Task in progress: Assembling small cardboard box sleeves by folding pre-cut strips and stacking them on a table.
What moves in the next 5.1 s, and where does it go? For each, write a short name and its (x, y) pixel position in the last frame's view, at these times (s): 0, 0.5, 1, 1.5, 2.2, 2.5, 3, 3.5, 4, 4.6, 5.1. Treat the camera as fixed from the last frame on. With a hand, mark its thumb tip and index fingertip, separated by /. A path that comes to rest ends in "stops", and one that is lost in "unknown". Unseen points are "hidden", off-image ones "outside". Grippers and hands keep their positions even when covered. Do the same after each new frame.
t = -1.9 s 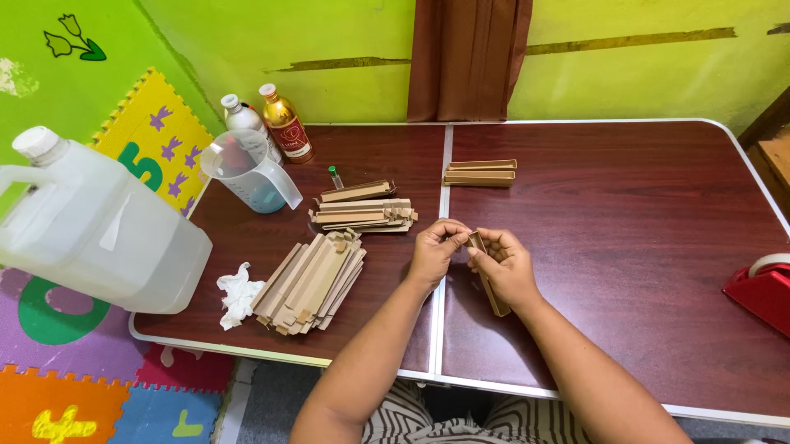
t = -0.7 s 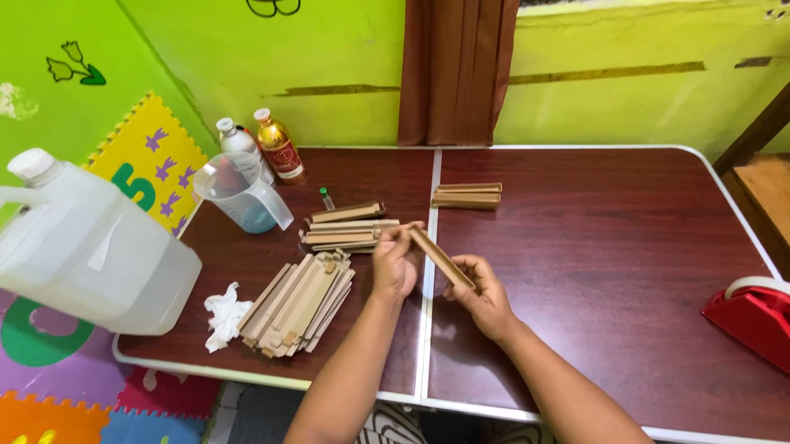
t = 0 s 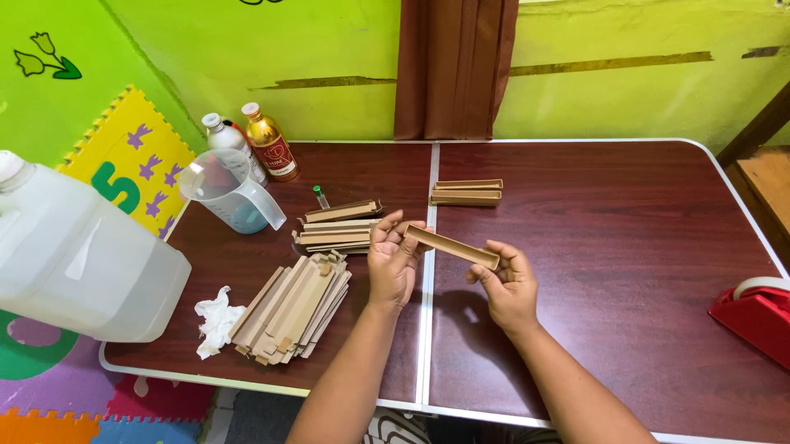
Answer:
folded brown cardboard sleeve: (452, 247) (445, 248) (466, 255) (464, 242) stops
left hand: (411, 234)/(399, 215) (414, 239)/(413, 221) (454, 261)/(451, 244) (431, 241)/(423, 229) (423, 234)/(421, 240) (435, 241)/(434, 241) (431, 238)/(434, 237) (441, 246)/(434, 230) (427, 238)/(426, 228) (423, 235)/(425, 233) (435, 237)/(432, 228)
right hand: (476, 269)/(490, 243) (474, 270)/(472, 244) (497, 260)/(487, 245) (491, 249)/(499, 228) (489, 244)/(493, 233) (509, 231)/(501, 243) (509, 230)/(499, 246) (513, 232)/(506, 227) (499, 240)/(499, 227) (496, 243)/(499, 221) (502, 234)/(500, 236)

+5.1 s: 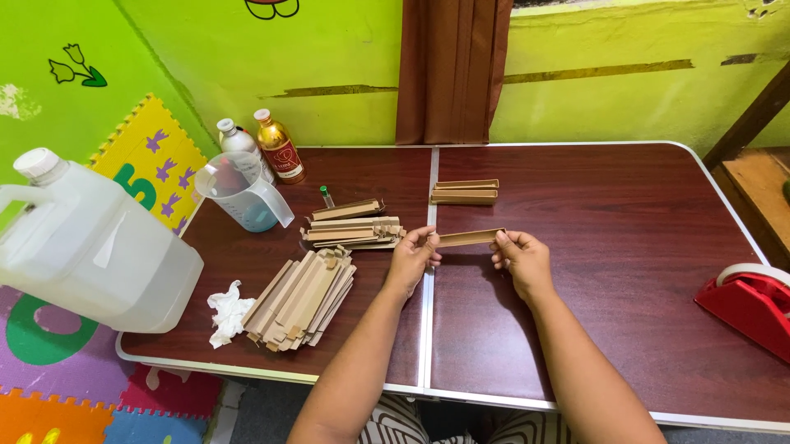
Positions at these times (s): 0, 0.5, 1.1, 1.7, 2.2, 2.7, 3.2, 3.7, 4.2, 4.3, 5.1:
folded brown cardboard sleeve: (468, 238) (470, 232) (468, 232) (467, 237) (467, 239) (463, 232) (462, 192) (461, 190) (460, 189) (462, 189) (472, 191)
right hand: (499, 232)/(498, 234) (503, 233)/(512, 224) (502, 236)/(509, 224) (501, 238)/(500, 229) (484, 249)/(502, 209) (491, 238)/(488, 230) (482, 192)/(482, 186) (481, 197)/(479, 188) (467, 207)/(468, 199) (469, 205)/(471, 198) (454, 246)/(454, 227)

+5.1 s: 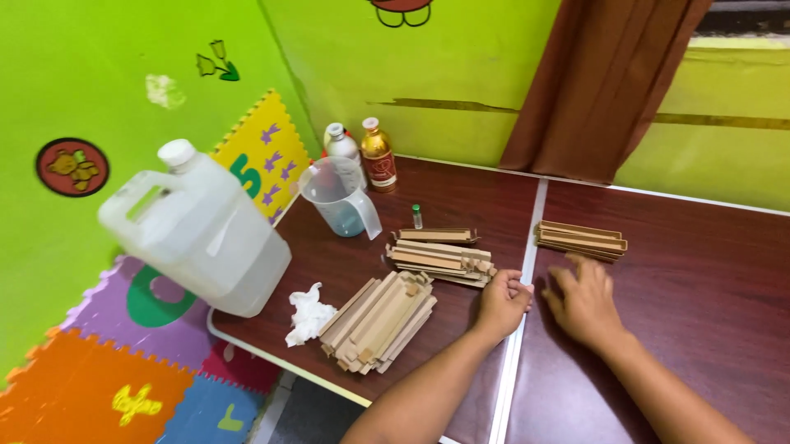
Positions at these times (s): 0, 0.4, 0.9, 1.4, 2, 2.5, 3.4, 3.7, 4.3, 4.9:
pre-cut cardboard strip with end tabs: (437, 260) (437, 260) (437, 260) (440, 262) (525, 262) (589, 304) (580, 335) (572, 328) stops
left hand: (531, 287)/(520, 275) (535, 288)/(528, 276) (519, 279)/(523, 269) (426, 265)/(438, 253) (520, 275)/(530, 277) (576, 326)/(589, 303) (569, 319)/(561, 317) (566, 313)/(557, 313) stops
right hand: (547, 296)/(553, 274) (544, 334)/(555, 311) (545, 331)/(554, 312) (545, 332)/(551, 311) (568, 318)/(559, 298) (603, 307)/(592, 301) (602, 306)/(597, 310) (584, 314)/(588, 309) (572, 322)/(574, 313) (573, 323)/(574, 313)

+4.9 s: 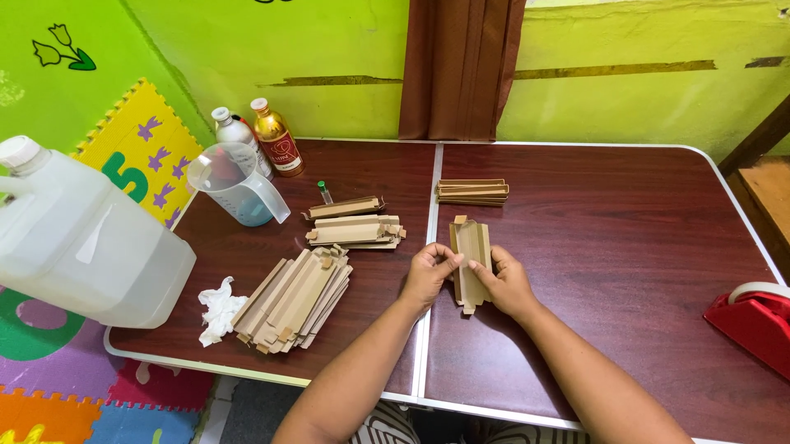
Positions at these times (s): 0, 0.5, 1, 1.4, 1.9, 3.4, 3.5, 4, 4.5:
pre-cut cardboard strip with end tabs: (472, 264) (464, 269) (463, 272) (461, 272) (459, 272) (441, 257) (443, 258) (448, 268) (456, 280)
left hand: (464, 254)/(454, 255) (463, 257)/(456, 251) (460, 265)/(456, 250) (458, 253)/(457, 254) (462, 253)/(458, 254) (449, 246)/(440, 245) (452, 248)/(444, 248) (449, 245)/(443, 242) (446, 242)/(435, 251)
right hand: (471, 261)/(471, 253) (474, 257)/(476, 245) (471, 260)/(475, 247) (469, 260)/(466, 252) (463, 268)/(467, 262) (463, 276)/(464, 268) (460, 272)/(462, 268) (464, 273)/(464, 276) (457, 279)/(460, 284)

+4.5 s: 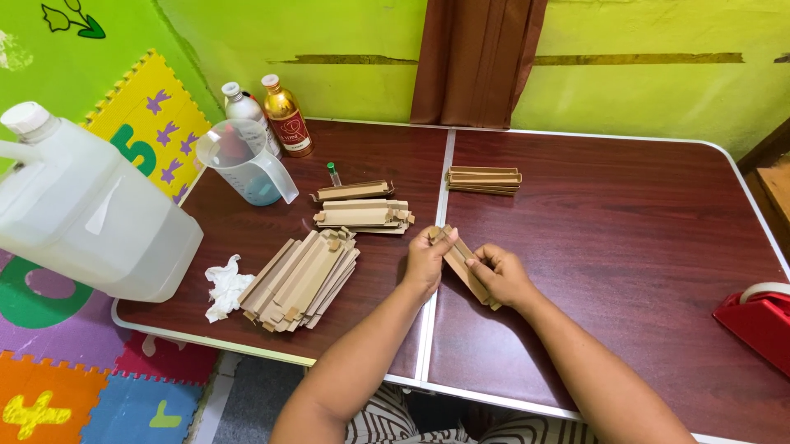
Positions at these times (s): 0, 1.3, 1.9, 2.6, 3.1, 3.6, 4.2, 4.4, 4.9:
pre-cut cardboard strip with end tabs: (467, 268) (472, 264) (471, 260) (472, 260) (469, 258) (457, 252) stops
left hand: (457, 230)/(446, 238) (460, 233)/(463, 239) (454, 235)/(460, 244) (451, 232)/(464, 236) (456, 232)/(464, 239) (437, 235)/(443, 233) stops
right hand: (466, 268)/(469, 272) (472, 253)/(472, 254) (480, 245)/(479, 237) (484, 254)/(467, 248) (479, 258)/(459, 253) (462, 273)/(458, 262) (466, 290)/(464, 275) (471, 297)/(468, 281) (478, 305)/(478, 293)

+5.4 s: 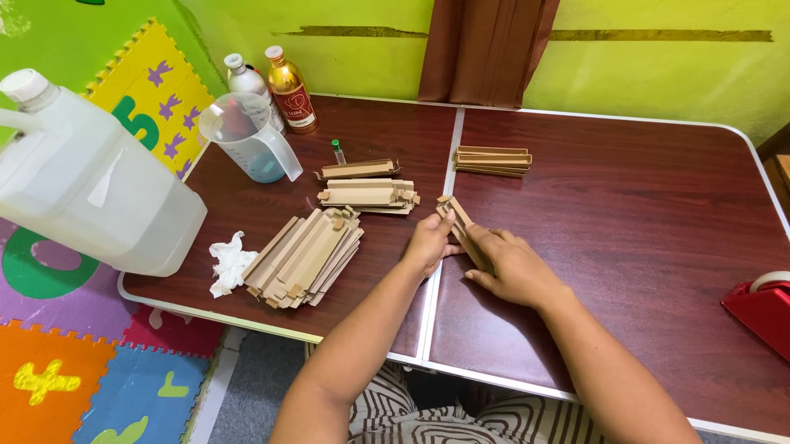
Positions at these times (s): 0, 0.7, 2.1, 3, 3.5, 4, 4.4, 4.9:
left hand: (452, 212)/(459, 213) (457, 213)/(459, 217) (453, 216)/(453, 217) (467, 221)/(467, 229) (466, 220)/(465, 227) (465, 217)/(466, 226) (469, 216)/(470, 223) (462, 212)/(464, 231)
right hand: (469, 276)/(468, 229) (464, 281)/(465, 233) (455, 272)/(454, 244) (471, 252)/(478, 249) stops

